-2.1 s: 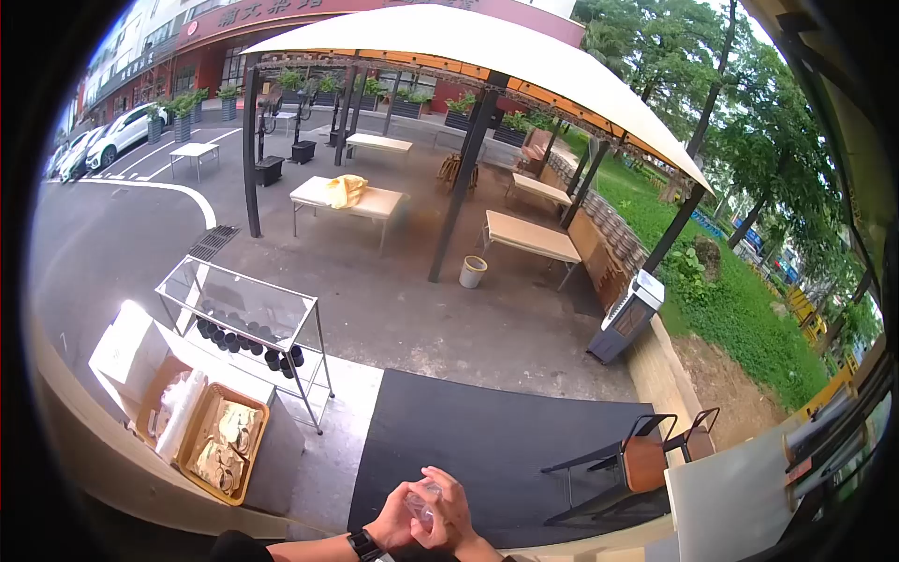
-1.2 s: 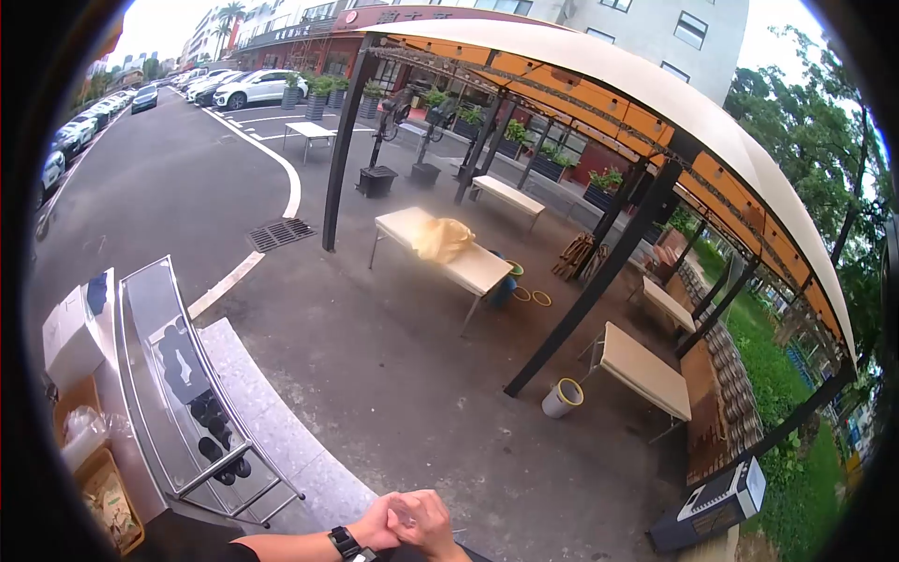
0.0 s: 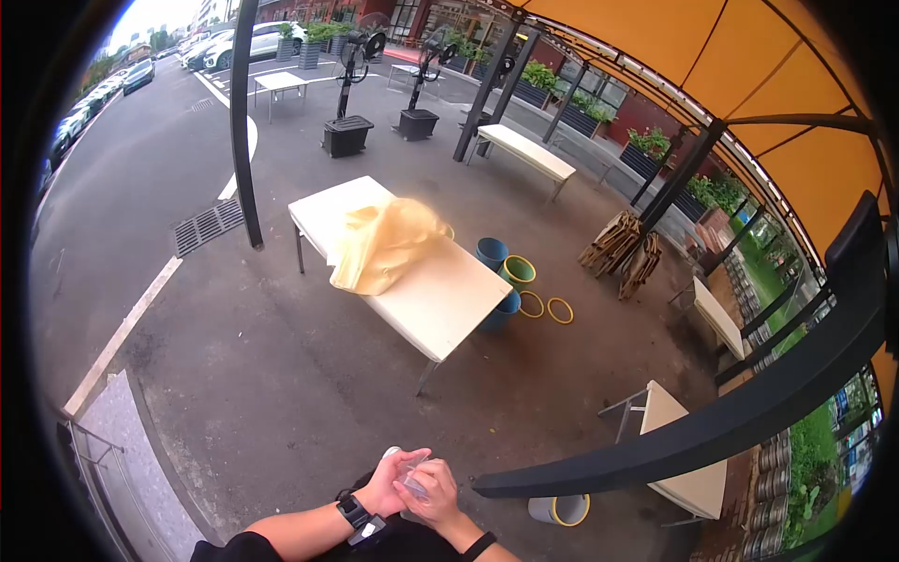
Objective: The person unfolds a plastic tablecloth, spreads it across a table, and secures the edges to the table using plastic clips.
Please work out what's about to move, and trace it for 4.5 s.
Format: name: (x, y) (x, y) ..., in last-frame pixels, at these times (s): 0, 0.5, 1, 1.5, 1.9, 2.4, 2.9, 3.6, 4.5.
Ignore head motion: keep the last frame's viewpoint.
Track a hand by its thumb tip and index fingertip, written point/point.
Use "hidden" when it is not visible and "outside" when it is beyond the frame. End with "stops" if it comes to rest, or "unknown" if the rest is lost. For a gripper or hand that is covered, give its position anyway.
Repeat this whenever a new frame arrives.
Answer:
bunch of clear plastic clips: (414, 482) (562, 329) (542, 273) (500, 281) (472, 282) (461, 255) stops
crumpled pile of yellow plastic tablecloths: (388, 243) (388, 243) (388, 243) (388, 243) (388, 243) (388, 243) (388, 237) (405, 220) (401, 218)
left hand: (412, 455)/(428, 455) (547, 345)/(558, 349) (529, 292)/(537, 291) (491, 296)/(497, 295) (461, 289)/(459, 294) (428, 230)/(423, 229) (423, 235)/(422, 238) (446, 218)/(446, 220) (444, 216)/(444, 219)
right hand: (395, 482)/(412, 473) (548, 337)/(563, 334) (533, 288)/(534, 283) (496, 288)/(494, 288) (474, 295)/(472, 296) (480, 281)/(476, 278) (571, 168)/(576, 165) (453, 221)/(451, 219) (449, 215)/(449, 218)

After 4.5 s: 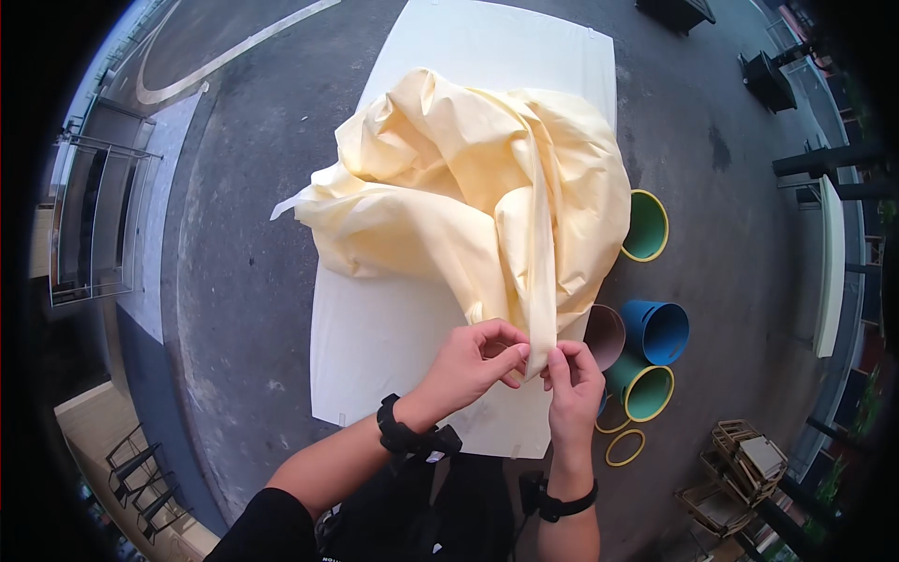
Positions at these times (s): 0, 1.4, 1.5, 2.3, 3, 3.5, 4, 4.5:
crumpled pile of yellow plastic tablecloths: (471, 204) (468, 202) (468, 204) (469, 200) (471, 199) (472, 200) (471, 200) (468, 180)
left hand: (522, 346)/(527, 346) (515, 343)/(517, 344) (513, 340)/(516, 343) (514, 348)/(512, 352) (514, 348)/(513, 351) (515, 352)/(512, 353) (487, 322)/(488, 325) (519, 313)/(511, 306)
right hand: (553, 350)/(547, 352) (529, 357)/(538, 342) (532, 356)/(540, 343) (525, 352)/(530, 350) (526, 353)/(532, 350) (524, 353)/(531, 350) (556, 345)/(556, 345) (533, 322)/(525, 313)

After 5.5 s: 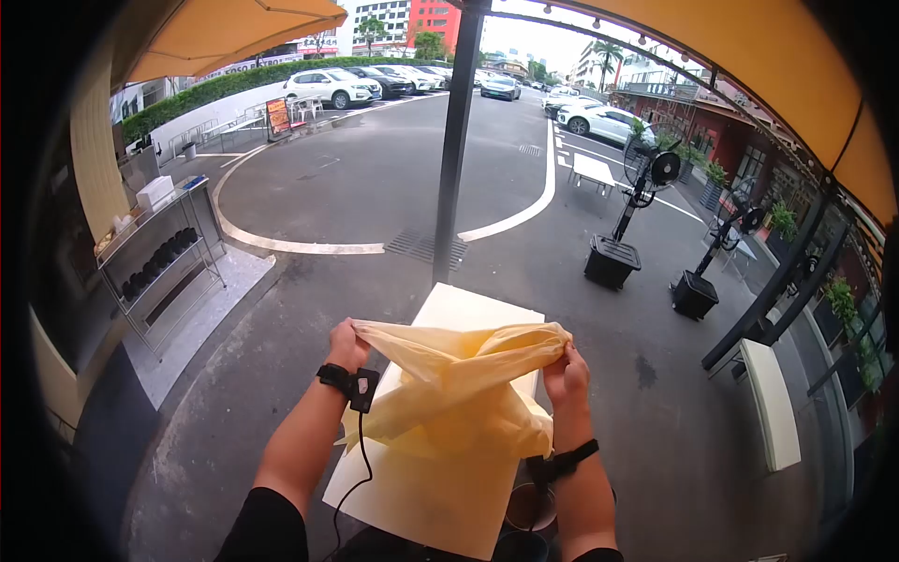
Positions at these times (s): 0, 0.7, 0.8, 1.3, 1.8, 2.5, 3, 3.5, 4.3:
pale yellow plastic tablecloth: (414, 379) (249, 391) (228, 390) (304, 412) (347, 480) (351, 473) (366, 433) (221, 432) (315, 554)
crumpled pile of yellow plastic tablecloths: (471, 386) (561, 326) (560, 325) (642, 334) (610, 416) (621, 394) (670, 371) (557, 338) (447, 394)
left hand: (351, 321)/(358, 318) (177, 354)/(184, 355) (172, 364)/(178, 362) (363, 478)/(402, 409) (376, 436)/(406, 395) (398, 445)/(412, 411) (283, 403)/(283, 398) (132, 460)/(138, 455) (302, 548)/(309, 554)
right hand: (569, 342)/(558, 329) (807, 185)/(791, 170) (823, 169)/(807, 154) (797, 145)/(780, 129) (630, 366)/(625, 345) (566, 406)/(568, 385) (713, 303)/(715, 278) (637, 203)/(645, 183) (459, 380)/(464, 363)

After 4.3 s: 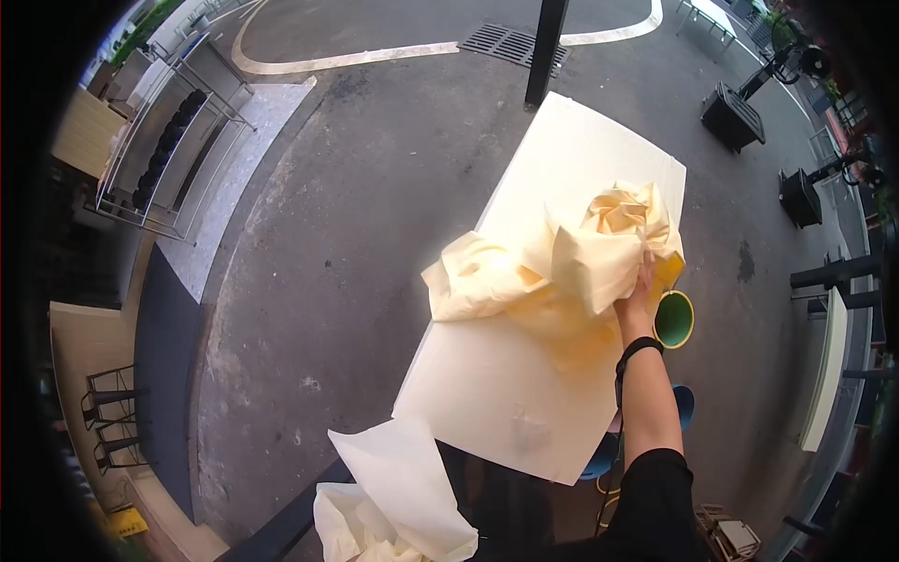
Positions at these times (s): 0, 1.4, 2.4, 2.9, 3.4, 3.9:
bunch of clear plastic clips: (531, 429) (581, 439) (519, 414) (593, 559) outside outside
pale yellow plastic tablecloth: (393, 506) (439, 522) (385, 499) (452, 517) outside outside
left hand: (377, 505)/(385, 503) (431, 545)/(435, 542) (368, 515)/(374, 512) (485, 519)/(486, 512) outside outside
right hand: (614, 267)/(625, 242) (575, 433)/(563, 434) (509, 418)/(515, 420) (561, 528)/(554, 528) outside outside

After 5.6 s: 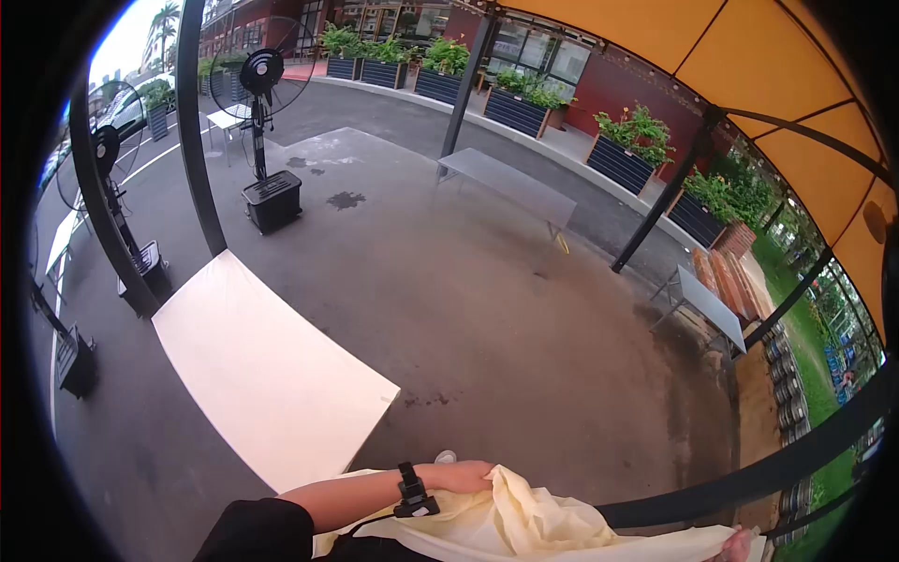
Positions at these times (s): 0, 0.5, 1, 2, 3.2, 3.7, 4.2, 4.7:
bunch of clear plastic clips: (661, 492) (655, 195) (612, 121) (586, 112) (635, 143) (616, 140) (597, 137) (577, 135)
pale yellow plastic tablecloth: (520, 527) (603, 283) (586, 165) (571, 132) (584, 130) (584, 128) stops
left hand: (499, 487)/(506, 482) (535, 301)/(537, 302) (577, 192)/(571, 186) (572, 136)/(573, 139) (571, 107)/(573, 107) unknown
right hand: (728, 549)/(736, 539) (659, 184)/(656, 185) (614, 111)/(611, 110) (589, 107)/(587, 108) (635, 140)/(637, 142) unknown

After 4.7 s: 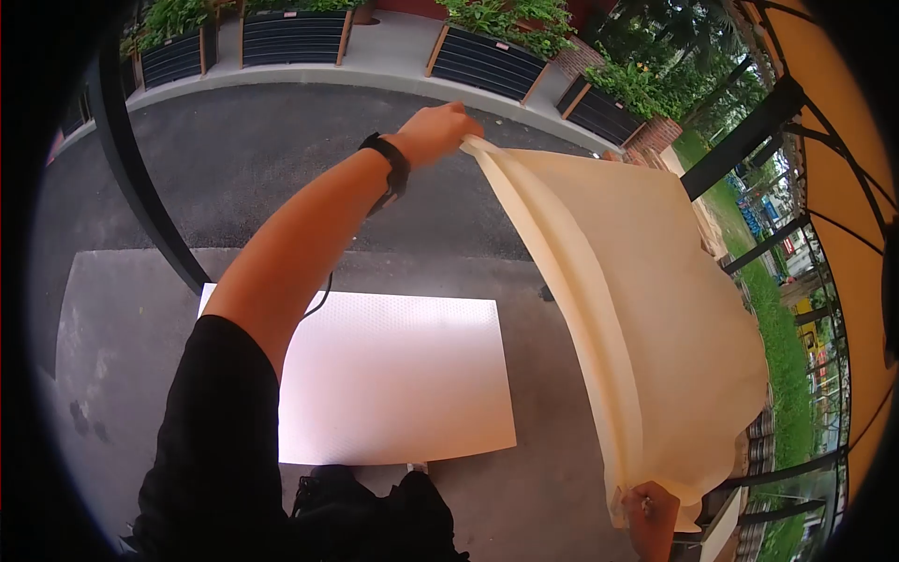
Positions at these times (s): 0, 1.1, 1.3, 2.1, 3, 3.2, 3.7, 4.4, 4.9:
bunch of clear plastic clips: (646, 506) (327, 487) (295, 483) (190, 446) (182, 449) (197, 429) (231, 434) stops
pale yellow plastic tablecloth: (653, 323) (376, 343) (337, 336) (236, 345) (225, 340) (236, 352) (247, 369) (256, 377) (256, 371)
left hand: (455, 140)/(473, 139) (252, 259)/(258, 256) (233, 268)/(241, 262) (190, 288)/(197, 281) (186, 400)/(195, 416) (193, 434)/(205, 444) (196, 466)/(202, 465) (214, 483)/(214, 479) (212, 488)/(214, 485)
right hand: (631, 499)/(633, 501) (316, 470)/(318, 479) (286, 467)/(288, 475) (190, 441)/(194, 448) (185, 447)/(187, 447) (196, 427)/(196, 425) (229, 430)/(230, 430) stops

